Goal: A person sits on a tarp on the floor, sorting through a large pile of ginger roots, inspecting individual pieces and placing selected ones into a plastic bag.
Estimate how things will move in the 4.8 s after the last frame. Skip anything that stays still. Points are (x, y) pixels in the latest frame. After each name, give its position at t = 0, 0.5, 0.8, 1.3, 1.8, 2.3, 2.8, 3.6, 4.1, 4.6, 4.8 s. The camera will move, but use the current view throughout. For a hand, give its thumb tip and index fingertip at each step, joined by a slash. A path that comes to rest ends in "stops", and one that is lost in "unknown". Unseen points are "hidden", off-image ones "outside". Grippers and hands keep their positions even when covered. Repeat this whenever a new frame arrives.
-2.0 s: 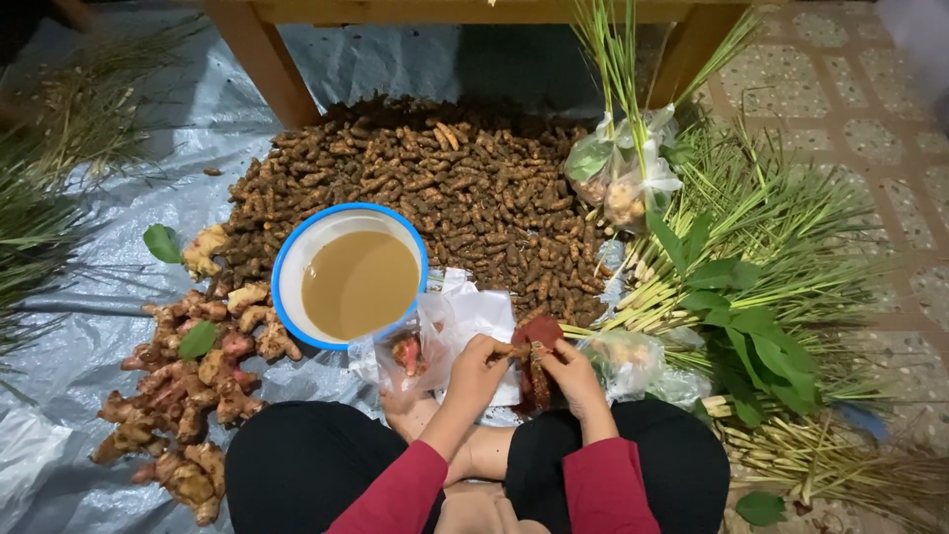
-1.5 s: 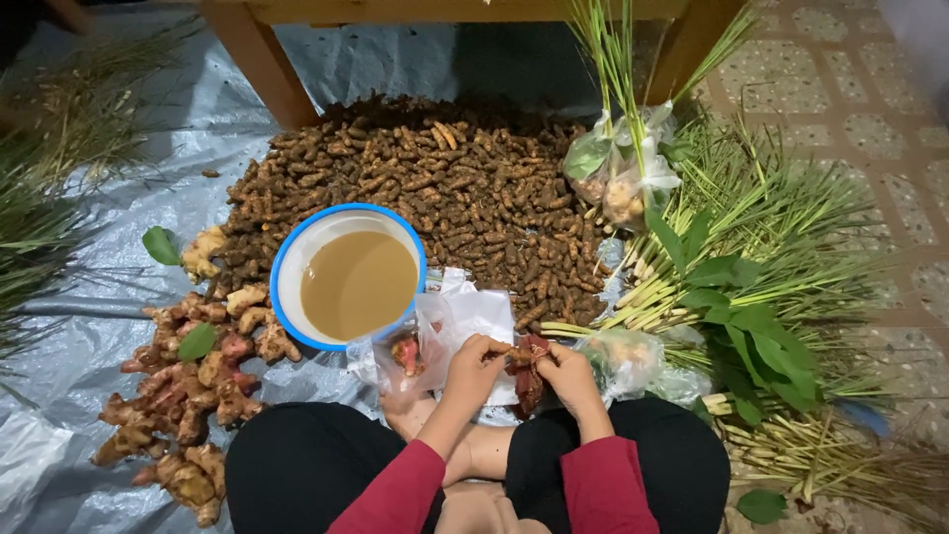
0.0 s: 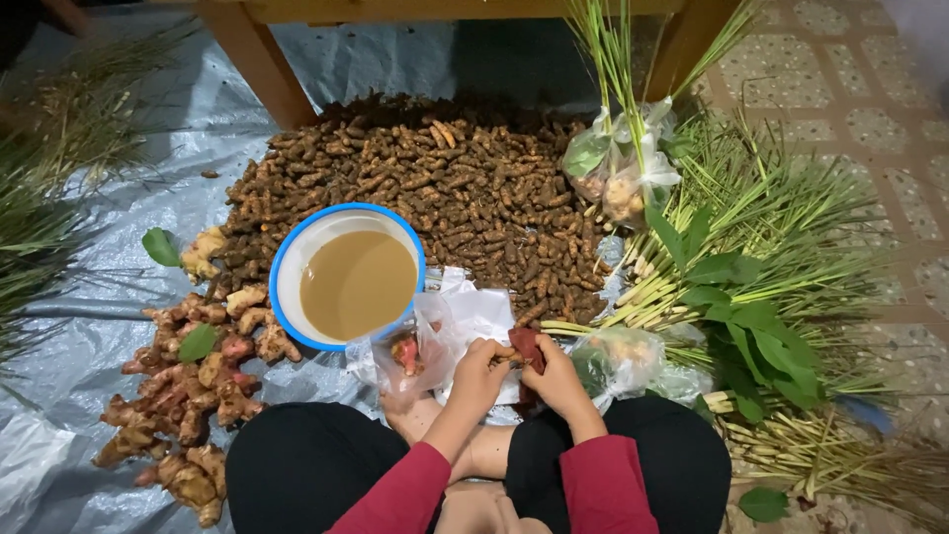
dark red cloth: (528, 353) (539, 370) (538, 349) (526, 353) (529, 368) (546, 359) (555, 342) (535, 363) stops
left hand: (510, 365)/(511, 355) (499, 345)/(495, 345) (498, 344)/(495, 354) (508, 354)/(504, 359) (511, 358)/(508, 362) (503, 345)/(502, 359) (498, 339)/(498, 341) (520, 361)/(517, 357) (516, 356)/(514, 355) (515, 367)/(514, 361) (514, 364)/(513, 357)
right hand: (520, 371)/(522, 347) (555, 345)/(556, 331) (531, 349)/(535, 333) (524, 364)/(523, 352) (535, 353)/(531, 352) (557, 339)/(556, 325) (577, 344)/(578, 324) (540, 349)/(540, 342) (555, 340)/(550, 335) (539, 345)/(537, 343) (538, 347)/(533, 347)

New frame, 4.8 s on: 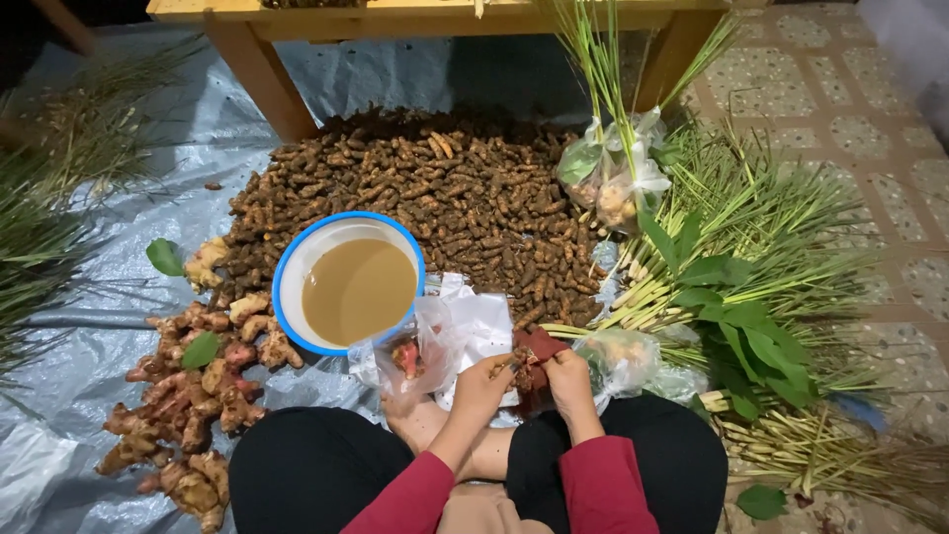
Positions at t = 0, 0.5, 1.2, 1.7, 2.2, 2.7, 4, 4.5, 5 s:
right hand: (535, 351)/(531, 351) (534, 358)/(533, 350) (524, 363)/(521, 358) (525, 354)/(527, 346) (537, 346)/(531, 335) (528, 364)/(523, 356) (534, 348)/(529, 341) (560, 334)/(552, 333) (519, 367)/(529, 348)

